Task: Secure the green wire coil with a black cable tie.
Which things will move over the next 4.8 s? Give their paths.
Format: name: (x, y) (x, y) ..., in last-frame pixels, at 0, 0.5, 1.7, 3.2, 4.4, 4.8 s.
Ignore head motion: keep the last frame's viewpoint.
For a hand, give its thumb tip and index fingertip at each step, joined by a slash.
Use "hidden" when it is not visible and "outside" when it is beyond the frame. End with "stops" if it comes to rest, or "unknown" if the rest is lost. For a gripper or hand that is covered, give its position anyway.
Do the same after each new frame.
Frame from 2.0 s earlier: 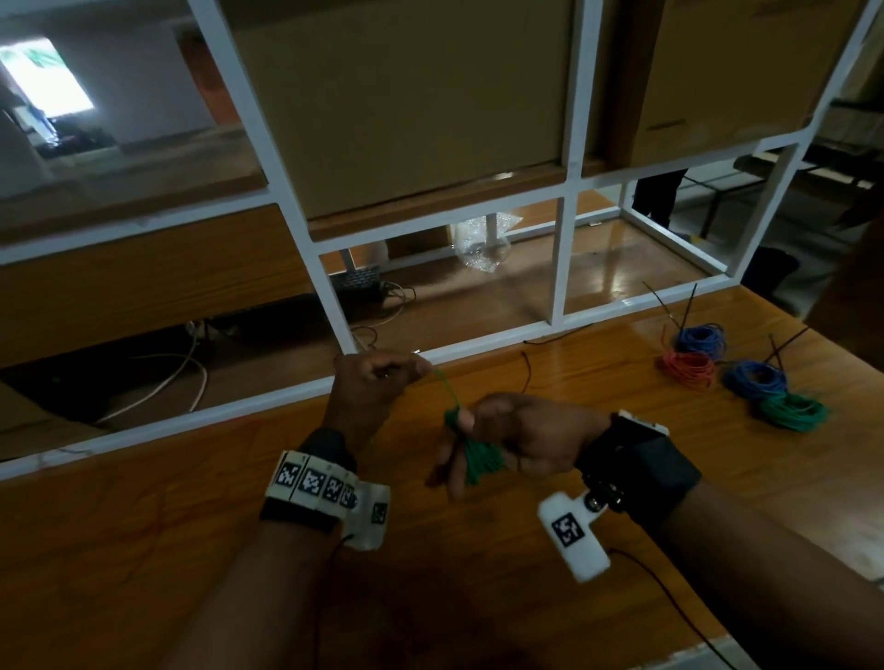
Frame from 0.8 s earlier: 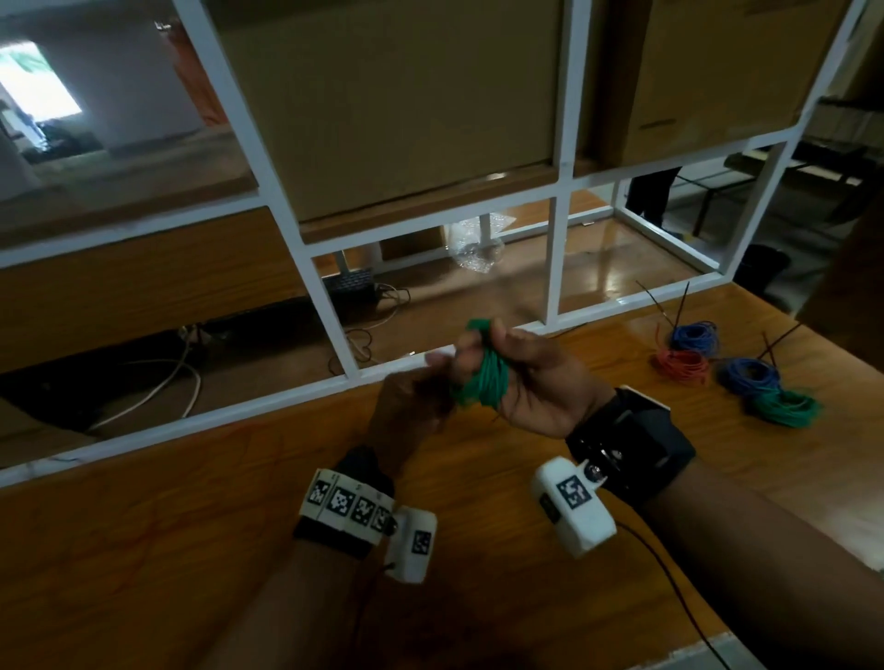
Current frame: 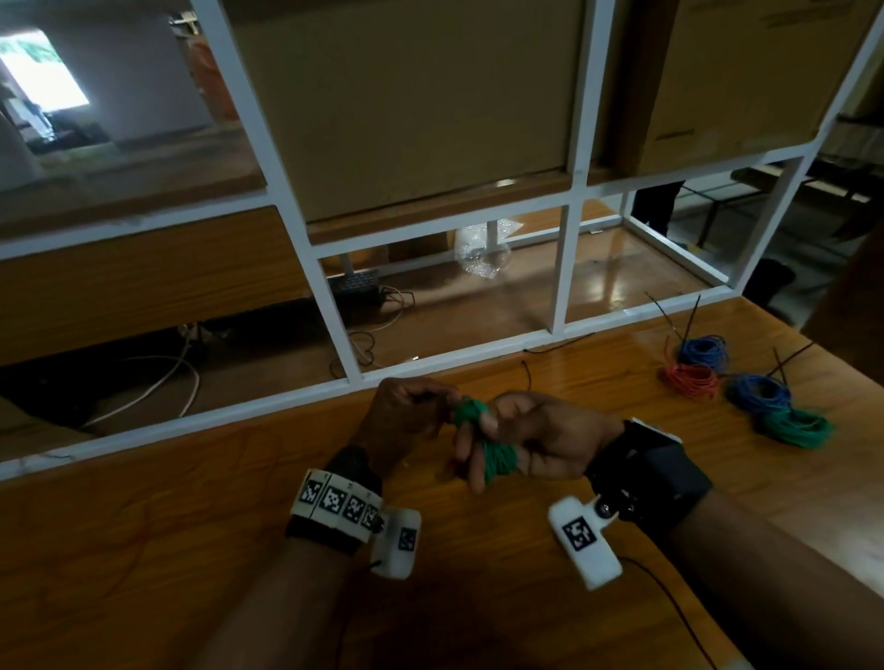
green wire coil: (488, 442) (489, 373) (489, 444) (502, 433) (509, 414) (511, 419)
left hand: (455, 389)/(459, 393) (484, 413)/(488, 415) (457, 419)/(469, 395) (478, 369)/(473, 389) (495, 390)/(498, 395) (497, 399)/(501, 404)
right hand: (473, 425)/(453, 456) (466, 377)/(481, 428) (487, 430)/(465, 445) (515, 430)/(501, 394) (521, 405)/(502, 382) (518, 404)/(500, 388)

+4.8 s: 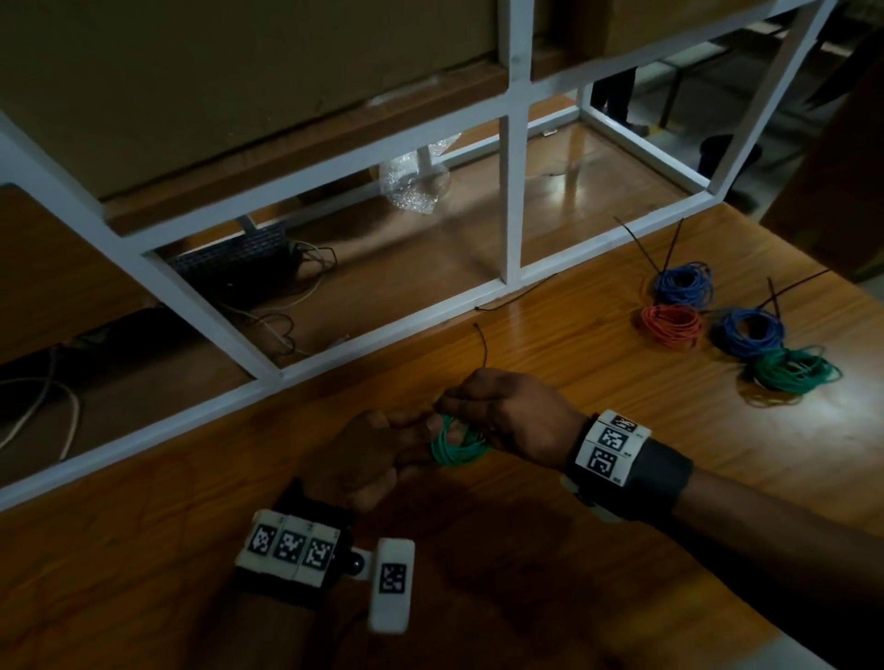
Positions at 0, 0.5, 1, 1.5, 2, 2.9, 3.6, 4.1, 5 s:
green wire coil: (459, 439) (457, 446) (451, 448) (418, 429) (407, 414) (420, 445) (420, 460) (443, 475) (454, 488)
black cable tie: (483, 349) (483, 349) (483, 349) (483, 349) (469, 384) (439, 441) (459, 482) (484, 503) (484, 527)
left hand: (436, 419)/(446, 414) (440, 437)/(447, 436) (435, 429)/(443, 424) (402, 424)/(405, 420) (392, 408)/(398, 407) (407, 438)/(405, 431) (399, 461)/(404, 454) (418, 471)/(427, 466) (464, 490)/(471, 471)
right hand: (465, 422)/(440, 398) (462, 411)/(439, 410) (479, 428)/(440, 409) (466, 372)/(455, 357) (479, 376)/(469, 376) (448, 467)/(458, 447) (510, 470)/(504, 440) (536, 526)/(532, 511) (484, 494)/(472, 477)

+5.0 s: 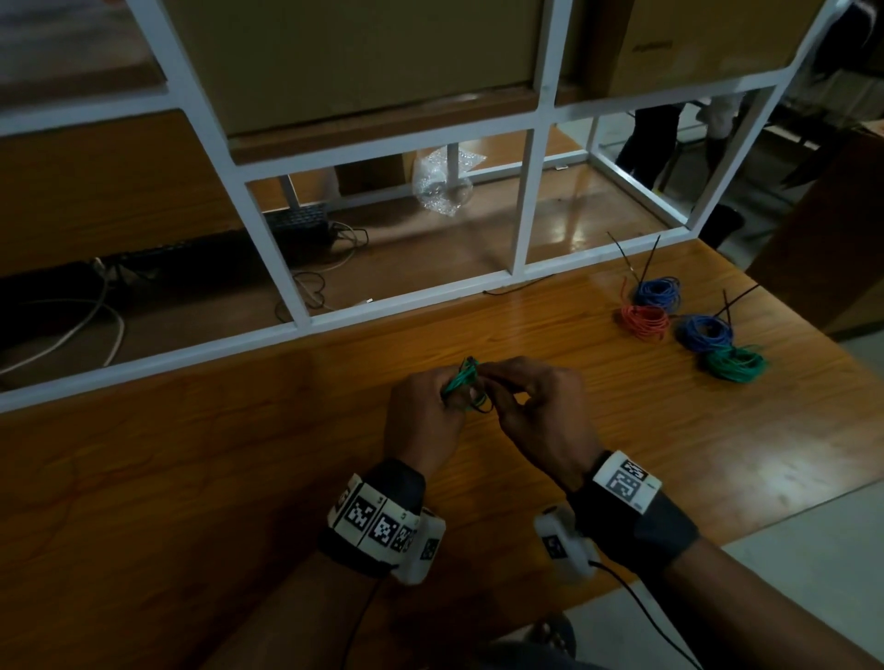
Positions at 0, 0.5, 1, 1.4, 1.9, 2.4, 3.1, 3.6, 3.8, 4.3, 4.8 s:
green wire coil: (463, 380) (464, 382) (466, 384) (469, 385) (465, 385) (471, 378) (485, 384) (494, 394) (500, 399) (497, 424) (494, 415)
black cable tie: (483, 407) (489, 415) (496, 421) (496, 423) (489, 423) (495, 420) (516, 404) (549, 412) (543, 375) (530, 387) (527, 368)
left hand: (471, 381)/(477, 371) (474, 380)/(475, 366) (475, 386)/(479, 373) (476, 387)/(481, 370) (473, 387)/(482, 382) (477, 387)/(483, 361) (493, 391)/(489, 351) (504, 403)/(500, 358) (507, 405)/(507, 368) (497, 417)/(499, 386) (485, 411)/(491, 395)
right hand: (487, 379)/(480, 367) (493, 378)/(483, 368) (493, 383)/(482, 369) (494, 385)/(483, 372) (490, 385)/(480, 370) (489, 388)/(480, 378) (506, 365)/(505, 368) (512, 359)/(513, 362) (513, 336)/(516, 340) (508, 324)/(509, 333) (519, 303)/(517, 310)

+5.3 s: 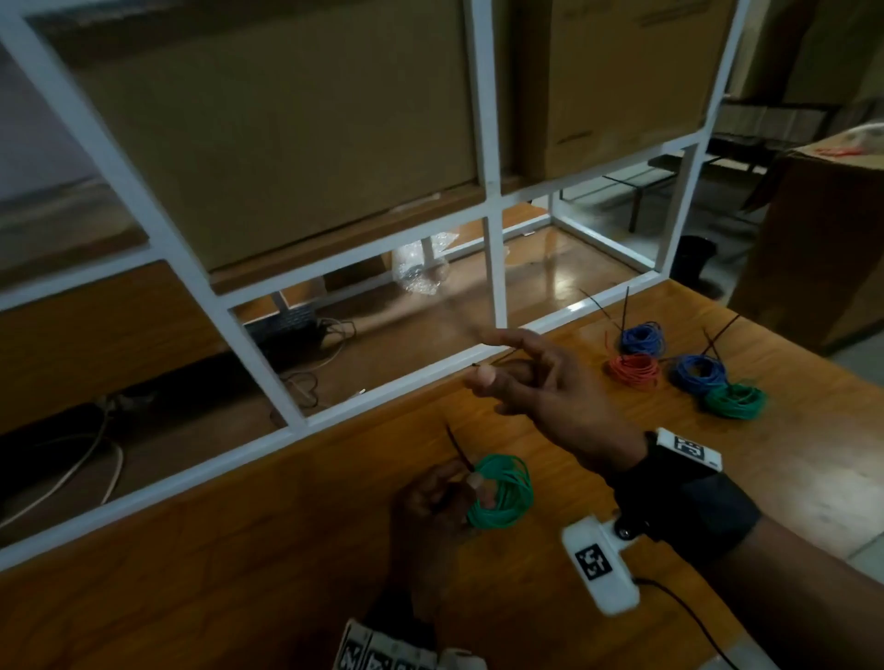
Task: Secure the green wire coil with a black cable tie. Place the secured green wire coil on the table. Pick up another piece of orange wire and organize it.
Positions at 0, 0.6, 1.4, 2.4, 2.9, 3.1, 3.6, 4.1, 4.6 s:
green wire coil: (499, 490) (616, 417) (655, 404) hidden hidden hidden hidden hidden hidden
black cable tie: (460, 449) (589, 366) hidden hidden hidden hidden hidden hidden hidden
long orange wire: hidden hidden hidden outside (48, 558) (63, 561) (95, 569) (91, 581) (89, 574)
left hand: (478, 479)/(474, 465) (543, 450)/(529, 433) (463, 497)/(461, 489) outside/(85, 652) (33, 651)/(24, 617) unknown
right hand: (486, 374)/(483, 346) (616, 410)/(618, 405) (546, 437)/(549, 435) (82, 646)/outside (147, 614)/(139, 629) unknown

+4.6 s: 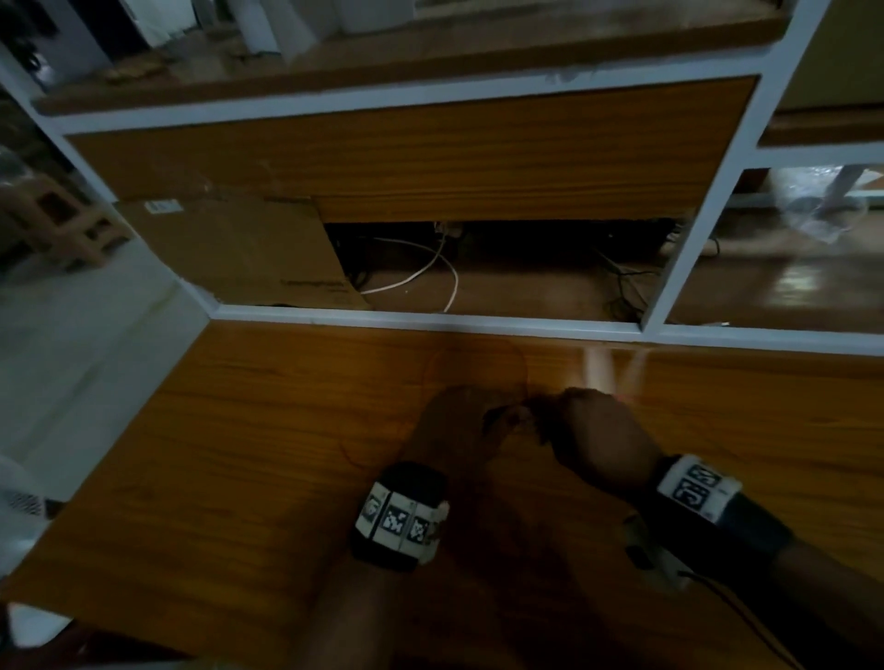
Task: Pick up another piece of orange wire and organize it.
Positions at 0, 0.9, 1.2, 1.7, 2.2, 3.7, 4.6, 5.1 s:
long orange wire: (522, 380) (526, 367) (495, 396) (550, 390) (587, 343) (525, 342) (777, 531) outside
left hand: (519, 409)/(519, 415) (467, 402)/(467, 396) (439, 385)/(434, 359) (465, 402)/(466, 412) (417, 406)/(419, 410) (426, 375)/(431, 366) (720, 499)/(714, 500) (750, 526)/(706, 503)
right hand: (539, 422)/(522, 415) (540, 415)/(518, 410) (553, 417)/(538, 413) (595, 447)/(594, 367) (655, 344)/(627, 341) (540, 471)/(540, 484) (872, 630)/outside outside

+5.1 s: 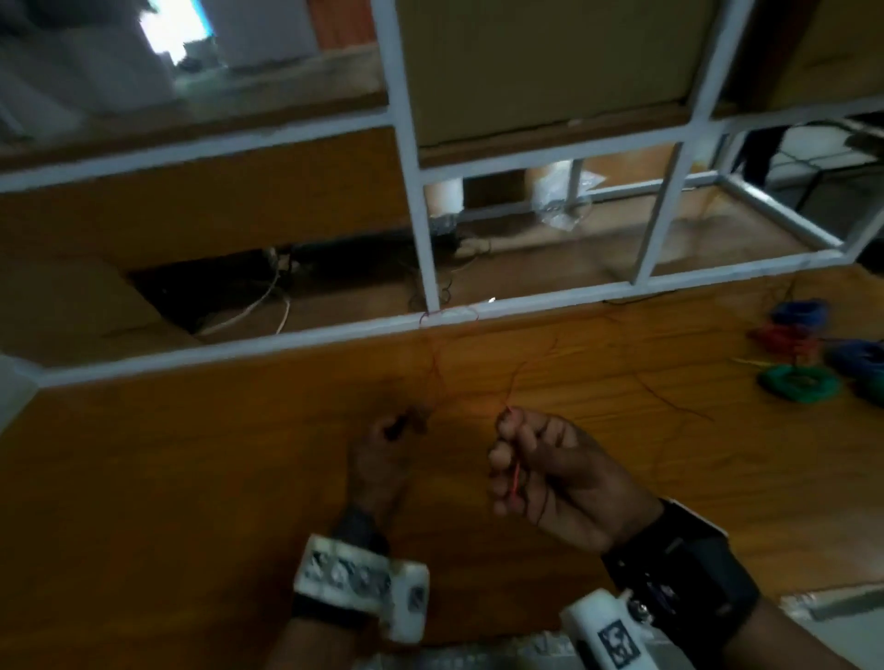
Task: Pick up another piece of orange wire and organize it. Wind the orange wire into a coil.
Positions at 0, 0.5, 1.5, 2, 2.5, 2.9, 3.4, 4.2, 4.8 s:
long orange wire: (507, 403) (498, 401) (397, 403) (491, 280) (397, 391) (365, 406) (452, 282) (375, 415) (470, 292)
left hand: (420, 418)/(411, 415) (465, 440)/(459, 460) (393, 335)/(396, 337) (409, 370)/(416, 365) (361, 368)/(368, 366) (373, 335)/(382, 336) (410, 407)/(421, 429) (381, 345)/(385, 352) (375, 402)/(379, 408)
right hand: (514, 424)/(495, 428) (531, 338)/(515, 328) (386, 461)/(363, 454) (470, 281)/(458, 265) (401, 393)/(404, 416) (352, 408)/(335, 428) (473, 254)/(444, 240) (361, 427)/(340, 431) (445, 299)/(433, 304)

